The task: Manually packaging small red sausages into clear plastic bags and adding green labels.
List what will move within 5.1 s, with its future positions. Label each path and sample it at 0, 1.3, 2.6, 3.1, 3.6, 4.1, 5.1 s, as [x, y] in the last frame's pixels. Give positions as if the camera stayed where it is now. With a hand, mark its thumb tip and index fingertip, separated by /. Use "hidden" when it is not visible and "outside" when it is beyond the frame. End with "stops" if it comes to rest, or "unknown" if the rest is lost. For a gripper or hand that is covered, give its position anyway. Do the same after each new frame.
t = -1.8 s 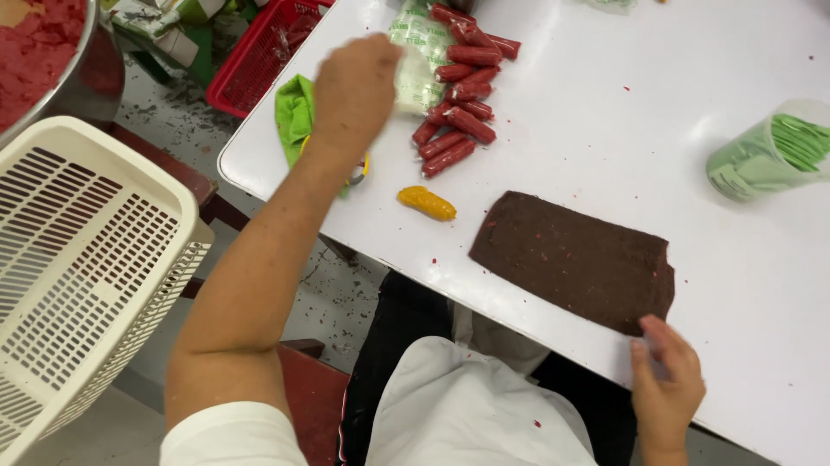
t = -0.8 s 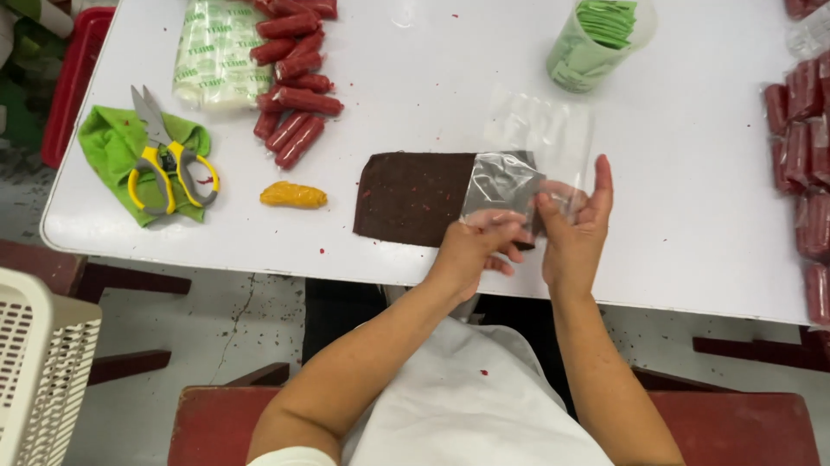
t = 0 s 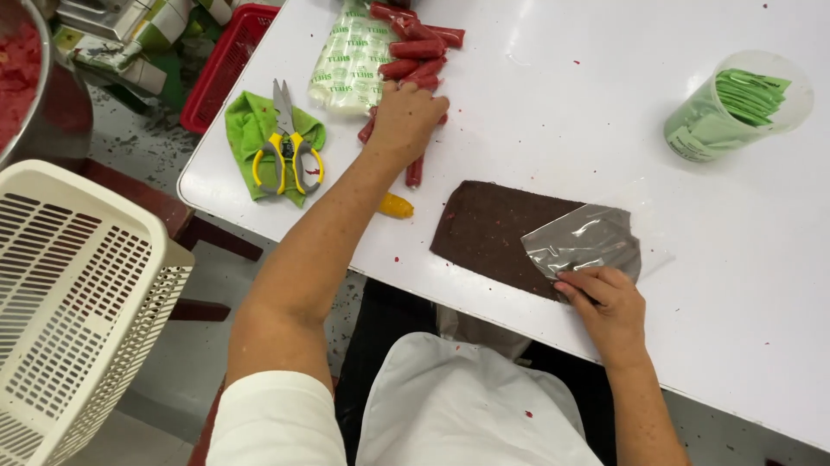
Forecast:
clear plastic bag: [590, 243] [608, 235] [606, 227] [616, 228] [602, 228] [626, 245] [596, 258]
small red sausage: [415, 168] [415, 168] [415, 168] [533, 225] [550, 301] [552, 312] [549, 291]
small red sausage: [386, 111] [511, 226] [511, 226] [526, 253] [544, 285] [548, 292] hidden
small red sausage: [417, 118] [417, 118] [417, 118] [540, 212] [538, 272] hidden hidden
small red sausage: [368, 129] [368, 129] [410, 145] [531, 207] [536, 260] hidden hidden
left hand: [429, 125]/[438, 121] [502, 201]/[493, 174] [419, 145]/[419, 129] [524, 238]/[548, 222] [537, 284]/[555, 242] [556, 320]/[557, 263] [556, 314]/[563, 247]
right hand: [561, 287]/[561, 279] [580, 273]/[564, 264] [572, 269]/[564, 256] [582, 272]/[569, 260] [565, 296]/[562, 253] [581, 317]/[575, 260] [552, 306]/[561, 249]

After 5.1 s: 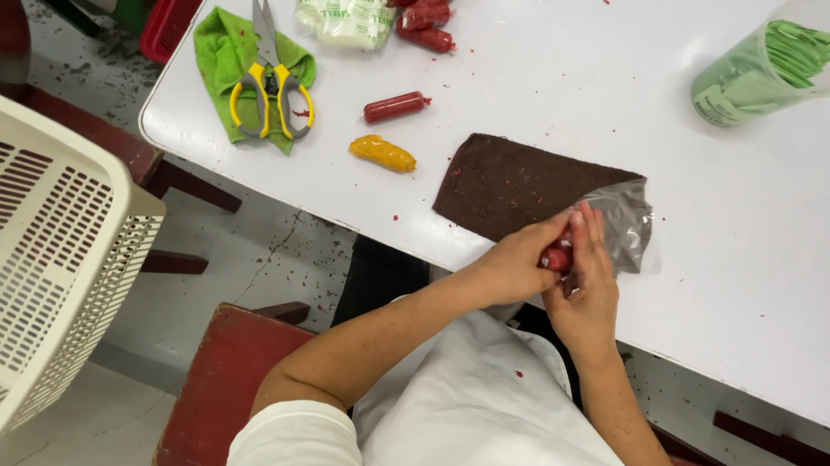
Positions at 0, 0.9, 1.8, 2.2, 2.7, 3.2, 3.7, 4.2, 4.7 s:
clear plastic bag: [615, 227] [568, 200] [547, 205] [529, 205] [536, 201] [562, 203] [579, 205] [620, 197] [587, 208]
small red sausage: [556, 259] [596, 219] [562, 240] [558, 239] [563, 236] [572, 238] [597, 232] [658, 213] [629, 208]
small red sausage: hidden [585, 200] [562, 184] [555, 185] [559, 182] hidden hidden hidden hidden
small red sausage: hidden [566, 171] [555, 170] [548, 171] [553, 168] [563, 168] [569, 170] [608, 160] [560, 185]
small red sausage: outside outside outside outside [441, 99] [557, 203] [578, 197] hidden hidden
left hand: [566, 284]/[578, 213] [564, 226]/[573, 191] [527, 234]/[550, 203] outside [456, 97]/[451, 90] [537, 221]/[532, 214] [536, 216]/[536, 215] [546, 213]/[531, 180] [519, 260]/[508, 256]
right hand: [561, 275]/[580, 215] [626, 204]/[632, 185] [590, 209]/[595, 185] [589, 208]/[587, 186] [597, 209]/[595, 178] [606, 211]/[628, 165] [646, 154]/[622, 116] [581, 251]/[603, 184] [554, 214]/[557, 195]

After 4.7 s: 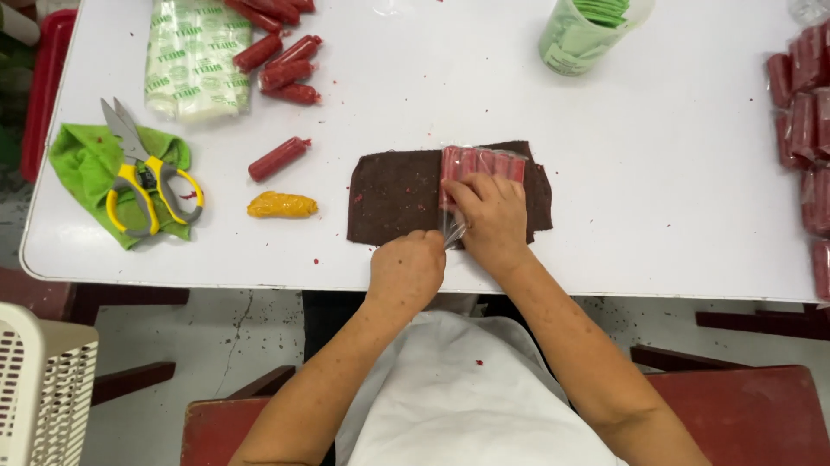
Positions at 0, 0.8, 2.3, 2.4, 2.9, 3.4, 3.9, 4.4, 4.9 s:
clear plastic bag: [480, 188] [475, 216] [472, 189] [472, 189] [472, 189] [463, 196] [489, 193] [482, 190] [481, 192]
green paper label: hidden hidden outside outside [559, 85] [376, 190] [462, 189] [454, 187] [482, 190]
small red sausage: [516, 175] [507, 221] [502, 220] [502, 220] [502, 220] [494, 224] [507, 222] [511, 221] [485, 226]
small red sausage: [451, 175] [459, 178] [498, 155] [498, 155] [498, 155] [486, 161] [498, 159] [490, 159] [484, 158]
left hand: [441, 256]/[431, 256] [424, 231]/[423, 225] [381, 254]/[356, 212] [383, 249]/[359, 212] [418, 219]/[410, 192] [369, 201]/[370, 201] [458, 190]/[460, 190] [450, 204]/[457, 204] [477, 195]/[472, 196]
right hand: [454, 203]/[448, 187] [482, 165]/[461, 157] outside outside [559, 98]/[608, 22] [482, 252]/[505, 147] [499, 234]/[519, 142] [413, 267]/[430, 188] [492, 215]/[497, 159]

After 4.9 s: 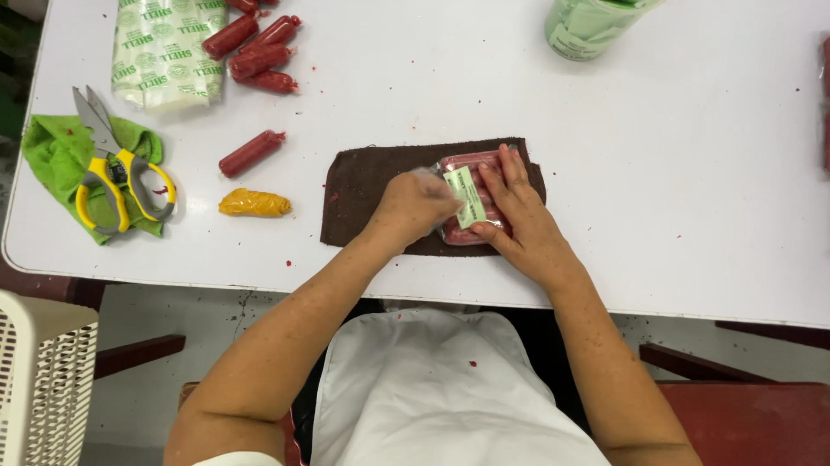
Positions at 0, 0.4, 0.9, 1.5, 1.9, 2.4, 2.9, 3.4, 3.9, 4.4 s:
clear plastic bag: [464, 199] [458, 208] [446, 224] [486, 193] [473, 212] outside hidden hidden hidden hidden
clear plastic bag: hidden hidden hidden hidden hidden hidden hidden hidden [313, 228] [542, 199]
green paper label: [464, 197] [469, 197] [476, 206] [485, 216] [491, 223] outside hidden hidden hidden hidden
left hand: [458, 203]/[454, 202] [410, 239]/[407, 237] [433, 293]/[413, 178] [467, 236]/[485, 209] [462, 242]/[456, 211] [496, 261]/[504, 231] [455, 256]/[462, 234] [157, 113]/[155, 105] [284, 238]/[294, 241] [486, 272]/[489, 217]
right hand: [470, 228]/[480, 166] [427, 155]/[426, 148] [511, 191]/[505, 189] [507, 197]/[558, 121] [520, 215]/[566, 138] outside [727, 229]/[739, 218] [513, 279]/[488, 272] [428, 359]/[471, 238] [532, 179]/[629, 133]

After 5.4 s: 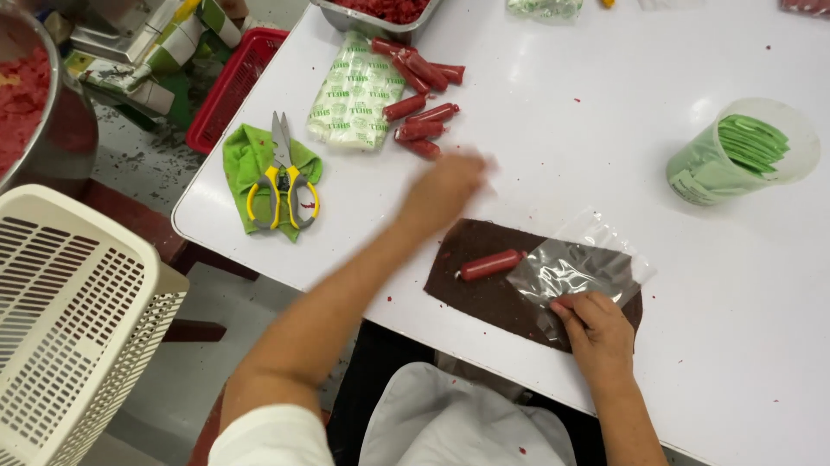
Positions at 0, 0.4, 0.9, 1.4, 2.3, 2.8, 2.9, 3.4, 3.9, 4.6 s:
clear plastic bag: [580, 269] [594, 263] [588, 263] [576, 262] [589, 259] [598, 288] [590, 302] [615, 318] [548, 297] [519, 282]
small red sausage: [492, 265] [492, 265] [492, 265] [492, 265] [498, 267] [528, 367] [523, 357] [518, 355] [562, 315] [547, 313]
small red sausage: [419, 131] [486, 193] [489, 249] [489, 249] [488, 259] [510, 355] [503, 347] hidden hidden [547, 292]
small red sausage: [421, 148] [421, 148] [423, 163] [481, 245] [490, 239] [525, 332] [518, 322] hidden hidden hidden
small red sausage: [405, 107] [405, 107] [405, 107] [405, 107] [480, 230] hidden hidden hidden hidden [528, 257]
left hand: [475, 180]/[484, 165] [478, 202]/[503, 183] [423, 175]/[434, 155] [443, 138]/[443, 127] [505, 270]/[500, 214] [521, 374]/[536, 321] [519, 365]/[526, 316] [538, 358]/[538, 352] [537, 342]/[553, 271] [529, 292]/[530, 274]
right hand: [558, 306]/[555, 305] [575, 309]/[552, 292] [581, 307]/[559, 302] [558, 309]/[547, 303] [567, 315]/[565, 282] [581, 372]/[557, 310] [569, 377]/[545, 307] [547, 356]/[535, 310] [497, 357]/[479, 315] [562, 291]/[569, 272]

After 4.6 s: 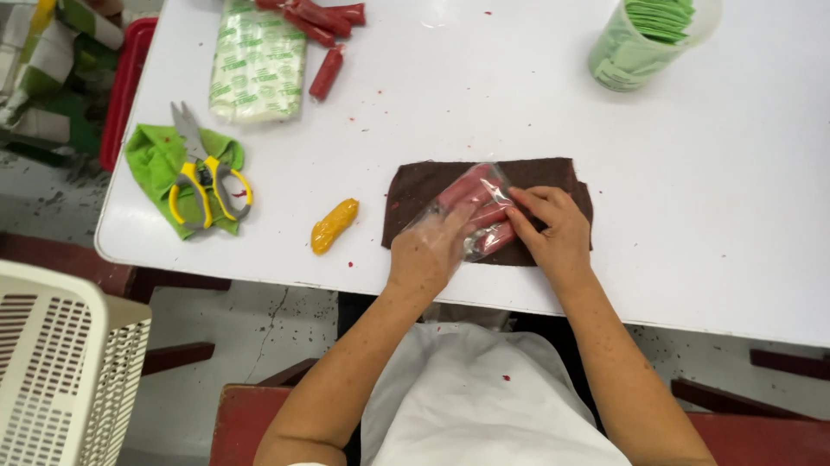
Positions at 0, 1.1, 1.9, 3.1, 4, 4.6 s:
clear plastic bag: [464, 215] [455, 220] [501, 195] [507, 214] [493, 219] [486, 212]
small red sausage: [497, 237] [495, 239] [525, 211] [540, 206] [511, 255] [512, 247]
small red sausage: [488, 215] [481, 221] hidden [523, 202] [513, 239] [513, 231]
small red sausage: hidden [470, 203] hidden [507, 199] [515, 222] [515, 214]
small red sausage: [464, 186] [458, 188] [482, 170] [477, 190] [519, 190] [520, 180]
small red sausage: [327, 74] [377, 276] [498, 195] [492, 194] [518, 207] [517, 197]
left hand: [474, 221]/[471, 203] [372, 290]/[372, 265] [489, 209]/[487, 213] [494, 256]/[492, 211] [462, 242]/[417, 178] [414, 239]/[394, 201]
right hand: [508, 212]/[510, 191] [511, 215]/[499, 182] [518, 152]/[490, 129] [532, 277]/[523, 265] [506, 257]/[516, 202] [699, 12]/outside

